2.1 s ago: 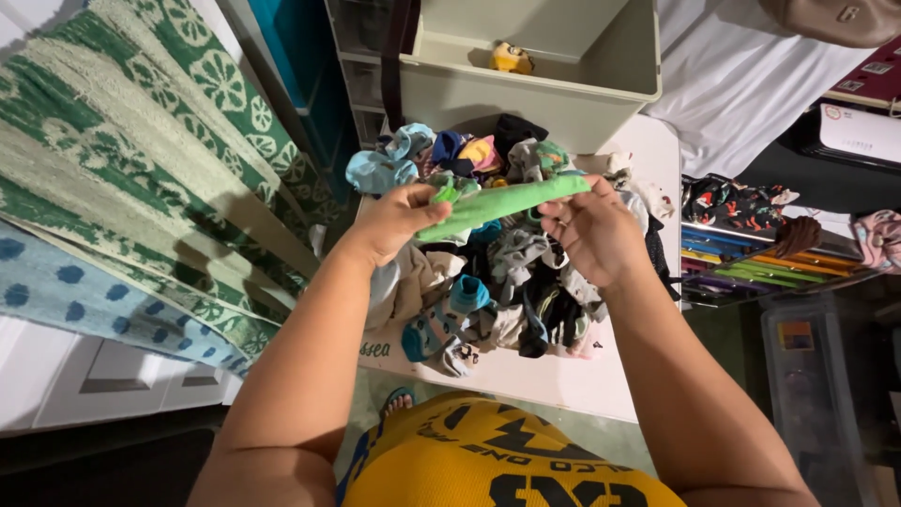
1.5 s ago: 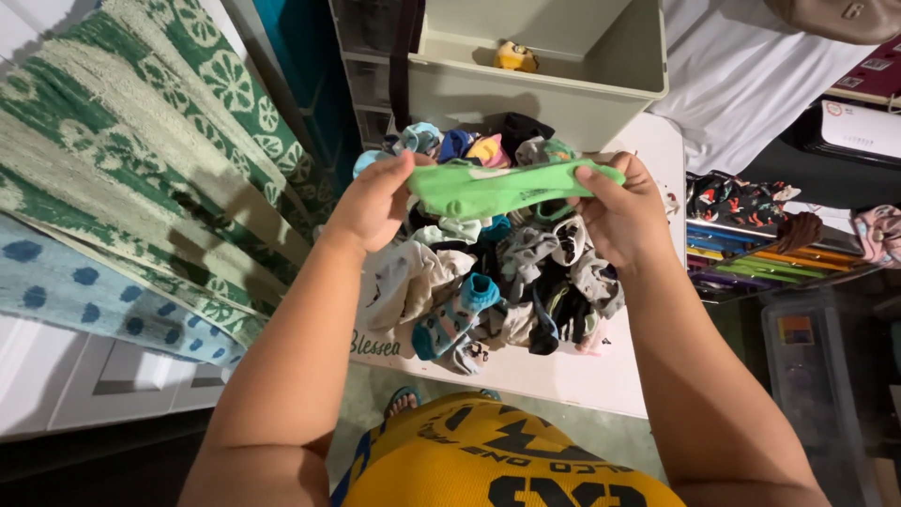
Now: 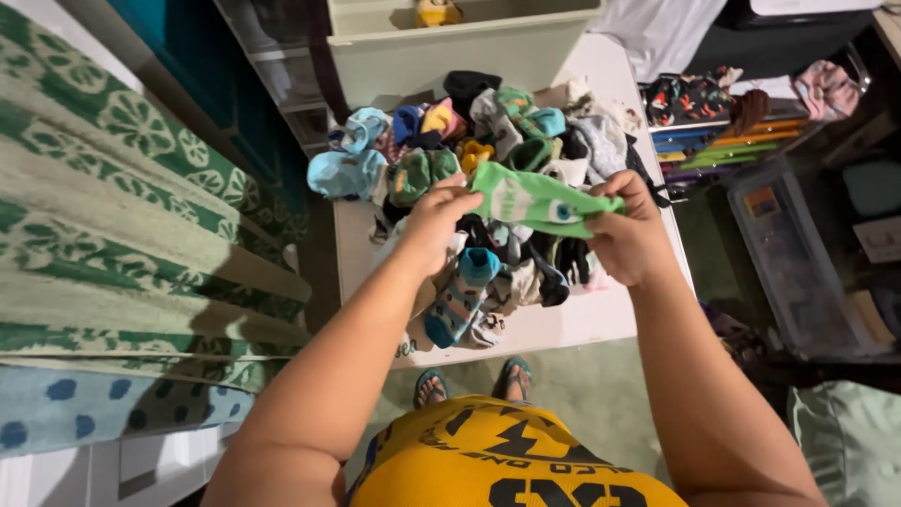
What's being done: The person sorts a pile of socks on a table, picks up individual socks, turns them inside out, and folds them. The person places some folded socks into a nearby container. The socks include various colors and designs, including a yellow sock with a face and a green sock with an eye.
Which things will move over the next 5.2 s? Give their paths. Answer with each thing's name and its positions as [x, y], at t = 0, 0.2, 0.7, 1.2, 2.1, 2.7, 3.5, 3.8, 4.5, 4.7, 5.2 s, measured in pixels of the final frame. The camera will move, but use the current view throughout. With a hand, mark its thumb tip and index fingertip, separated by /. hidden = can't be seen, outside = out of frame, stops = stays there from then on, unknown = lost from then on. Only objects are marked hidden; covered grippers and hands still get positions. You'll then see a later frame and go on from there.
bright green sock with an eye: [543, 203] [565, 210] [661, 267] [643, 278] stops
bunch of teal patterned and white socks: [459, 296] [459, 296] [459, 296] [459, 296] [459, 296] [385, 303] [392, 301] [423, 281] [413, 305] [416, 305] [428, 309]
green and orange patterned sock bunch: [420, 175] [420, 175] [420, 175] [420, 175] [420, 175] [420, 175] [420, 175] [420, 175] [490, 108] [533, 91] [448, 183]
left hand: [483, 194]/[475, 201] [512, 212]/[505, 212] [611, 296]/[630, 284] [616, 321]/[611, 292] [451, 297]/[440, 227] [377, 281]/[370, 256] [383, 276]/[392, 264] [415, 275]/[414, 260] [410, 314]/[392, 248] [398, 305]/[389, 246] [451, 193]/[454, 154]
right hand: [583, 222]/[611, 192] [619, 214]/[638, 195] [696, 241]/[716, 245] [659, 287]/[655, 273] [534, 268]/[525, 218] [488, 229]/[475, 197] [462, 260]/[459, 240] [452, 260]/[435, 252] [511, 144]/[507, 124] [553, 129]/[560, 106] [458, 236]/[452, 203]

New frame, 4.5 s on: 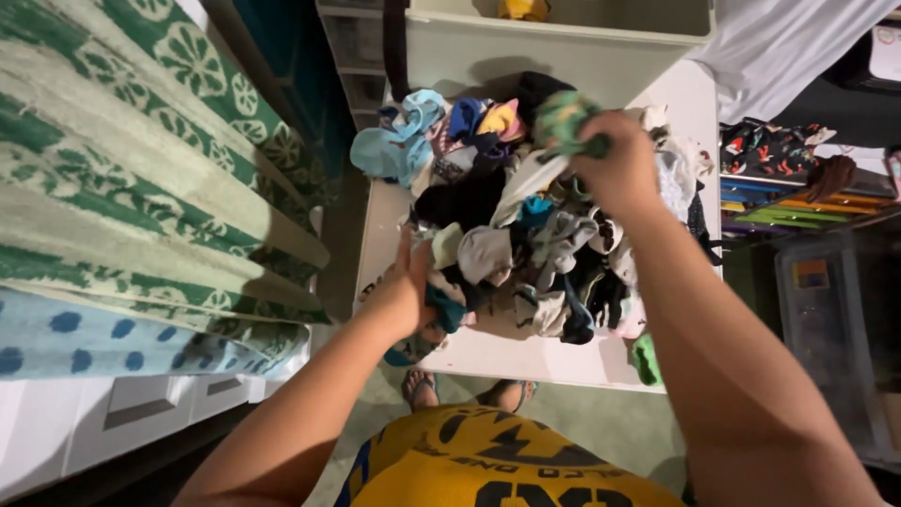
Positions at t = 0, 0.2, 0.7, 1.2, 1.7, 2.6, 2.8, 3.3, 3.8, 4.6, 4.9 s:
bright green sock with an eye: hidden hidden hidden hidden hidden hidden hidden [611, 181] [648, 113] [604, 162] [597, 170]
bunch of teal patterned and white socks: [434, 313] [437, 315] [450, 324] [450, 324] [450, 324] [450, 324] [450, 324] [450, 324] [450, 324] hidden hidden
green and orange patterned sock bunch: [566, 124] [618, 116] [506, 201] [497, 209] stops
bunch of olive green and turquoise socks: [598, 153] [598, 153] [598, 153] [614, 164] [592, 132] [570, 132] stops
gray sock with dark logo: hidden hidden [643, 261] [624, 234] [642, 259] [625, 253] [631, 255] [622, 258] [639, 275] stops
left hand: [427, 319]/[425, 246] [418, 308]/[423, 245] [504, 210]/[518, 169] [574, 190]/[601, 163] [554, 136]/[582, 123] [626, 194]/[639, 205] [573, 218]/[572, 212] [621, 161]/[606, 166] [648, 48]/[636, 44] [610, 184]/[589, 174] [599, 159]/[580, 151]
right hand: [577, 166]/[579, 146] [627, 161]/[643, 138] [498, 253]/[500, 216] [611, 256]/[626, 240] [659, 266]/[686, 264] [623, 266]/[643, 264] [624, 266]/[647, 265] [609, 265]/[626, 254] [621, 202]/[626, 172] [623, 158]/[608, 154] [638, 169]/[627, 162]

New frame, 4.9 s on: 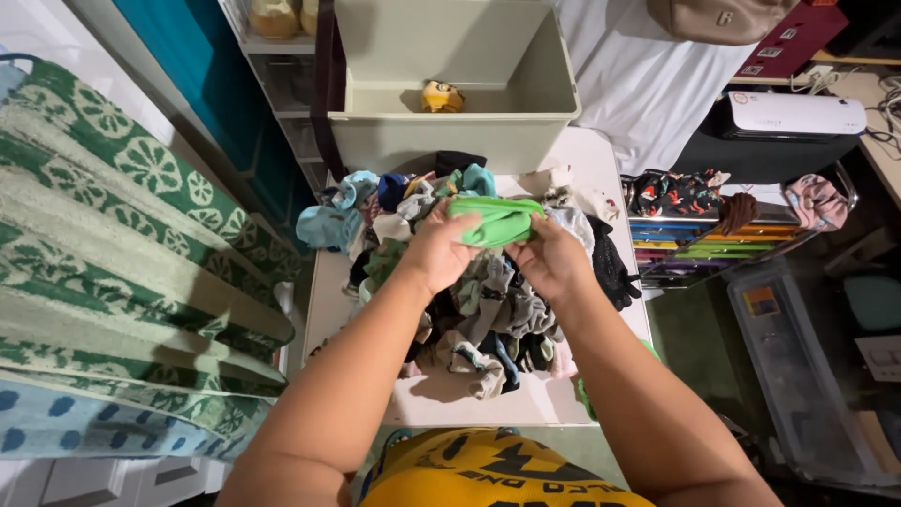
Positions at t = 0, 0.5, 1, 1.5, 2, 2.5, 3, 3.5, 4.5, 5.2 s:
bright green sock with an eye: [494, 221] [509, 229] [498, 270] [507, 222] [509, 233] [547, 227] [541, 233] [506, 265] [625, 340] [656, 378]
left hand: [484, 211]/[468, 207] [504, 244]/[485, 230] [492, 248]/[494, 257] [464, 213]/[466, 219] [447, 212]/[464, 211] [476, 221]/[471, 220] [490, 239]/[480, 235] [463, 236]/[463, 233] [553, 328]/[549, 336] [600, 386]/[588, 369]
right hand: [535, 217]/[526, 212] [538, 222]/[542, 209] [498, 224]/[497, 233] [567, 201]/[557, 209] [539, 232]/[554, 199] [592, 204]/[585, 204] [580, 221]/[575, 219] [548, 268]/[543, 265] [668, 314]/[674, 314] [681, 339]/[686, 333]

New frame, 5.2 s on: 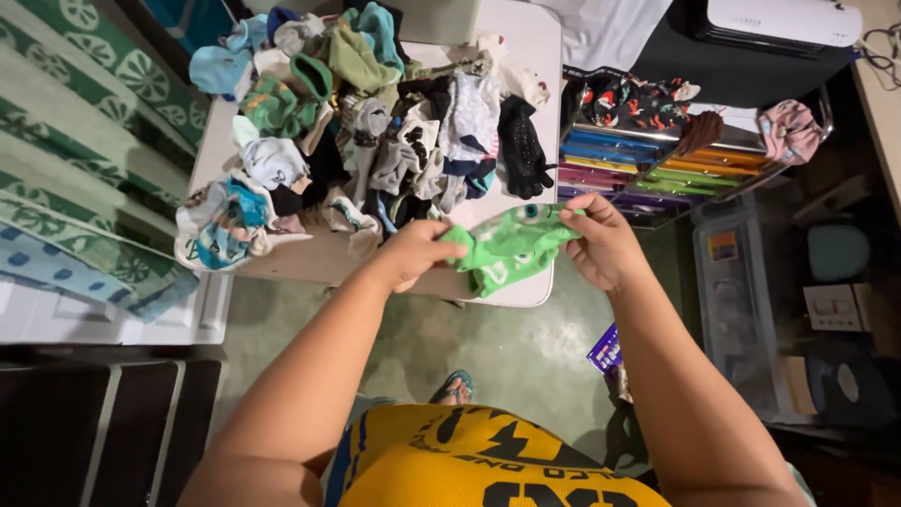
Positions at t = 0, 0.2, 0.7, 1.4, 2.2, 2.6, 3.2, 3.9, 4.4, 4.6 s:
bright green sock with an eye: [507, 273] [507, 273] [506, 263] [525, 230] [515, 212] [506, 216] [503, 218] [504, 216] [504, 247] [508, 260]
bright green sock with an eye: [510, 235] [487, 217] [487, 143] [476, 140] stops
left hand: [470, 253]/[468, 240] [450, 222]/[432, 211] [453, 159]/[445, 130] [494, 265]/[466, 228] [473, 213]/[470, 208] [473, 206]/[454, 206] [467, 207]/[443, 215] [455, 230]/[458, 189] [456, 258]/[442, 229] [469, 287]/[494, 260]
right hand: [558, 212]/[565, 205] [544, 218]/[543, 206] [524, 267]/[545, 230] [548, 216]/[557, 209] [549, 221]/[558, 201] [549, 216]/[547, 207] [563, 209]/[556, 219] [564, 237]/[560, 199] [557, 224]/[559, 218] [558, 236]/[568, 232]

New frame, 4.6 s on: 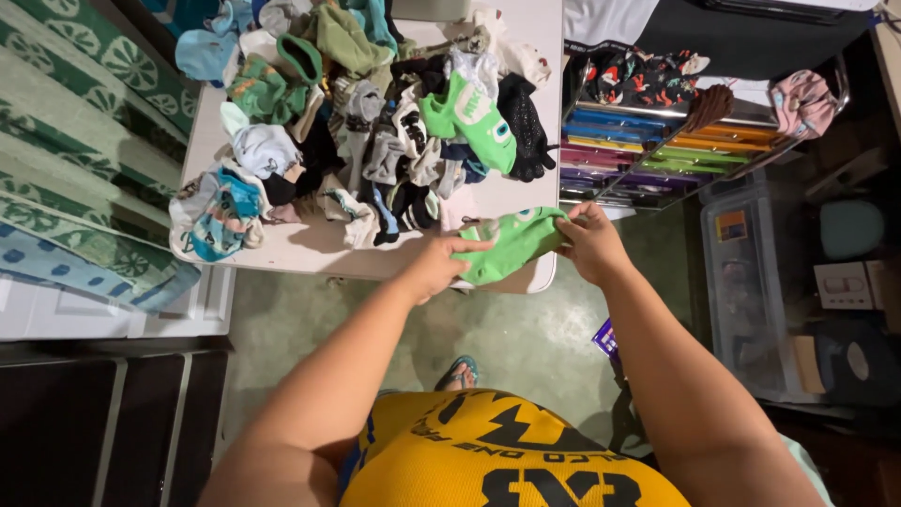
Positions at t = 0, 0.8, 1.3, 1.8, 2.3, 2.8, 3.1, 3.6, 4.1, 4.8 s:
bright green sock with an eye: [470, 121] [470, 121] [470, 121] [470, 121] [470, 121] [470, 132] [486, 119] [503, 160] [500, 162] [490, 194]
left hand: [468, 272]/[493, 244] [451, 210]/[452, 188] [500, 253]/[504, 249] [493, 273]/[498, 239] [481, 203]/[487, 197] [444, 115]/[477, 126] [489, 121]/[461, 97] [468, 176]/[453, 128] [457, 187]/[448, 147] [449, 197]/[449, 199]
right hand: [559, 218]/[570, 213] [544, 229]/[538, 219] [537, 230]/[532, 222] [504, 252]/[507, 220] [495, 191]/[487, 171] [533, 155]/[518, 153] [551, 154]/[563, 126] [547, 186]/[553, 137] [543, 174]/[559, 140] [542, 176]/[543, 180]

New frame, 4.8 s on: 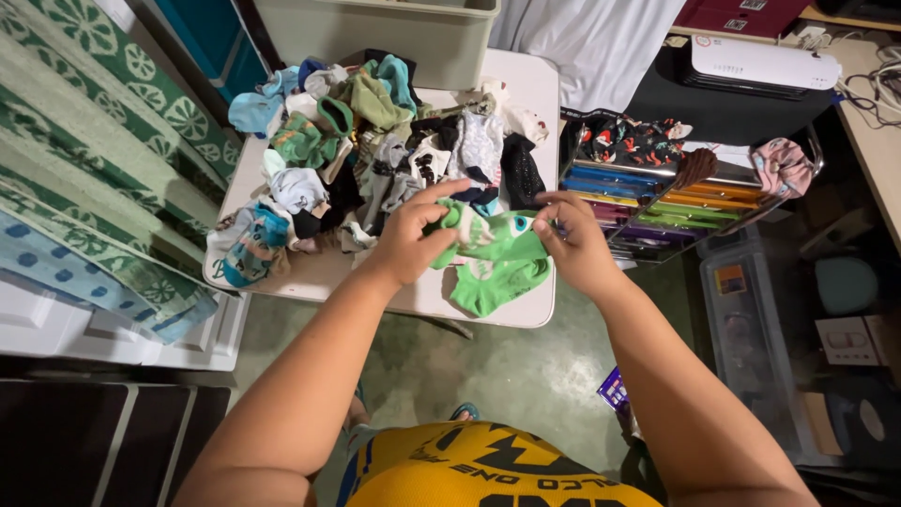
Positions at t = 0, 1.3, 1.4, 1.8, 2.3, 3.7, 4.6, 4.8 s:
bright green sock with an eye: [498, 286] [498, 286] [498, 286] [498, 286] [498, 286] [515, 278] [509, 268] [511, 266]
bright green sock with an eye: [491, 234] [504, 243] [503, 245] [504, 279] [501, 281] [515, 274] [511, 265] [513, 263]
left hand: [456, 235]/[455, 237] [466, 255]/[463, 234] [461, 256]/[450, 236] [468, 297]/[477, 264] [475, 308]/[466, 267] [517, 301]/[526, 270] [497, 314]/[500, 294] [489, 305]/[494, 296]
right hand: [537, 221]/[538, 225] [557, 212]/[569, 211] [555, 220]/[569, 219] [543, 256]/[535, 248] [538, 280]/[543, 248] [518, 307]/[533, 309] [516, 300]/[518, 296] [518, 298]/[515, 293]

